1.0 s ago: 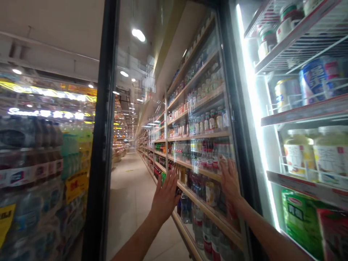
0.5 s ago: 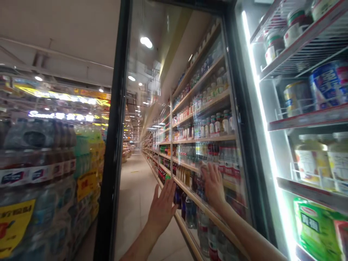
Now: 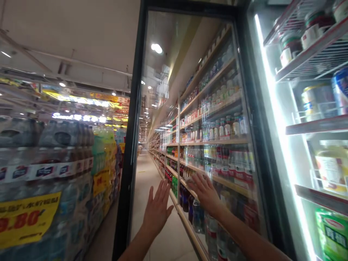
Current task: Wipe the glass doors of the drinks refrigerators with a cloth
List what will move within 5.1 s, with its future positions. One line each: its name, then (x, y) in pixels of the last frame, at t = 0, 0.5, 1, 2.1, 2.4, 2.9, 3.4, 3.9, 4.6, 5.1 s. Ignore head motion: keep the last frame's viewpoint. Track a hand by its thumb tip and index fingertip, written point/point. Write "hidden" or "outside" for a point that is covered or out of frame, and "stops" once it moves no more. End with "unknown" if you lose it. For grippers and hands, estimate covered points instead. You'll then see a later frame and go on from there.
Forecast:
small pale wiping cloth: (192, 179) (179, 174) (151, 175) (187, 187) (206, 181) (223, 201) (239, 186) (247, 169) (234, 144) (204, 143)
left hand: (170, 201)/(171, 185) (156, 205)/(157, 189) (135, 218)/(135, 199) (169, 208)/(169, 191) (187, 210)/(184, 192) (207, 217)/(204, 197) (217, 215)/(216, 194) (210, 192)/(208, 174) (198, 168)/(196, 155) (188, 161)/(186, 148)
right hand: (198, 184)/(188, 177) (183, 187)/(174, 180) (157, 191)/(149, 182) (196, 198)/(186, 190) (211, 197)/(202, 187) (229, 206)/(217, 197) (243, 204)/(233, 191) (248, 186)/(242, 171) (231, 159)/(226, 145) (214, 152)/(205, 142)

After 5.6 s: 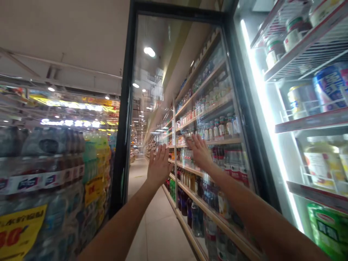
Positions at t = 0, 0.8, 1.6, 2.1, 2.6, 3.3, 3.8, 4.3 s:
small pale wiping cloth: (191, 139) (174, 141) (144, 139) (149, 139) (153, 149) (179, 158) (186, 144) (187, 157)
left hand: (172, 161)/(169, 147) (182, 153)/(182, 144) (157, 149)/(158, 139) (154, 152)/(155, 142) (158, 164)/(157, 152) (178, 164)/(185, 155) (191, 162)/(196, 154) (189, 173)/(195, 164)
right hand: (196, 149)/(186, 140) (197, 163)/(193, 151) (198, 165)/(195, 154) (199, 166)/(195, 155) (199, 166)/(195, 155) (205, 173)/(200, 161) (218, 179)/(214, 166) (221, 185)/(216, 171)

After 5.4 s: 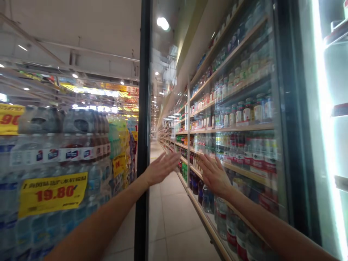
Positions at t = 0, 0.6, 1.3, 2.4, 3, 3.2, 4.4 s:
small pale wiping cloth: (173, 157) (190, 175) (212, 160) (246, 162) (231, 148) (229, 168) (172, 156)
left hand: (172, 174)/(181, 169) (184, 177)/(193, 172) (208, 167)/(216, 162) (246, 176)/(251, 172) (234, 169)/(241, 166) (225, 174)/(232, 172) (172, 174)/(181, 168)
right hand: (204, 173)/(197, 162) (216, 173)/(209, 161) (237, 174)/(232, 160) (275, 180)/(274, 165) (266, 180)/(261, 165) (256, 176)/(250, 162) (208, 171)/(202, 160)

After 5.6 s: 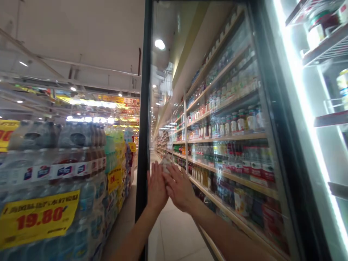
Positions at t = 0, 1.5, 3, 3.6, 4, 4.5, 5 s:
small pale wiping cloth: (166, 167) (259, 178) (222, 208) (215, 193) (166, 169) (157, 156) (193, 139)
left hand: (166, 179)/(161, 166) (179, 198)/(170, 183) (182, 224)/(179, 207) (174, 235)/(178, 216) (159, 235)/(165, 215) (152, 199)/(149, 182) (174, 161)/(168, 147)
right hand: (168, 185)/(162, 172) (246, 188)/(252, 174) (230, 228)/(223, 213) (217, 208)/(210, 194) (172, 182)/(163, 174) (165, 177)/(156, 169) (210, 150)/(201, 140)

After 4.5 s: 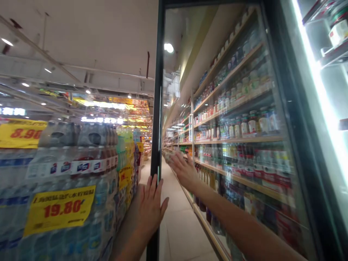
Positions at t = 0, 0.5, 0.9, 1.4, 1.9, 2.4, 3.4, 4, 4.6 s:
small pale wiping cloth: (169, 156) (204, 141) (226, 140) (240, 130) (230, 122) (223, 121) (163, 195) (176, 203) (217, 210)
left hand: (164, 197)/(162, 180) (185, 162)/(179, 148) (193, 159)/(185, 145) (192, 158)/(185, 143) (188, 149)/(181, 136) (188, 149)/(181, 137) (152, 186)/(153, 173) (161, 229)/(163, 209) (178, 225)/(176, 206)
right hand: (177, 177)/(168, 169) (221, 152)/(212, 142) (240, 150)/(231, 139) (241, 141)/(234, 132) (225, 137)/(219, 126) (220, 134)/(215, 124) (172, 203)/(161, 196) (185, 236)/(174, 225) (226, 226)/(213, 212)

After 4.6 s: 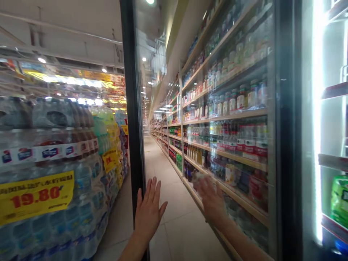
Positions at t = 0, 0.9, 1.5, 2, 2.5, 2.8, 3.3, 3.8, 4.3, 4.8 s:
small pale wiping cloth: (201, 181) (252, 175) (234, 164) (226, 148) (253, 123) (232, 119) (257, 107) (203, 102) (186, 100) (161, 84)
left hand: (163, 198)/(160, 181) (192, 187)/(190, 172) (192, 176)/(187, 161) (187, 165)/(181, 152) (186, 153)/(180, 139) (186, 145)/(181, 130) (187, 142)/(183, 127) (181, 137)/(174, 121) (170, 132)/(162, 117) (143, 131)/(132, 114)
right hand: (208, 193)/(197, 183) (239, 188)/(241, 175) (237, 176)/(234, 163) (229, 158)/(220, 147) (237, 142)/(236, 130) (230, 135)/(223, 124) (242, 119)/(241, 107) (214, 115)/(203, 103) (193, 111)/(182, 103) (167, 104)/(158, 96)

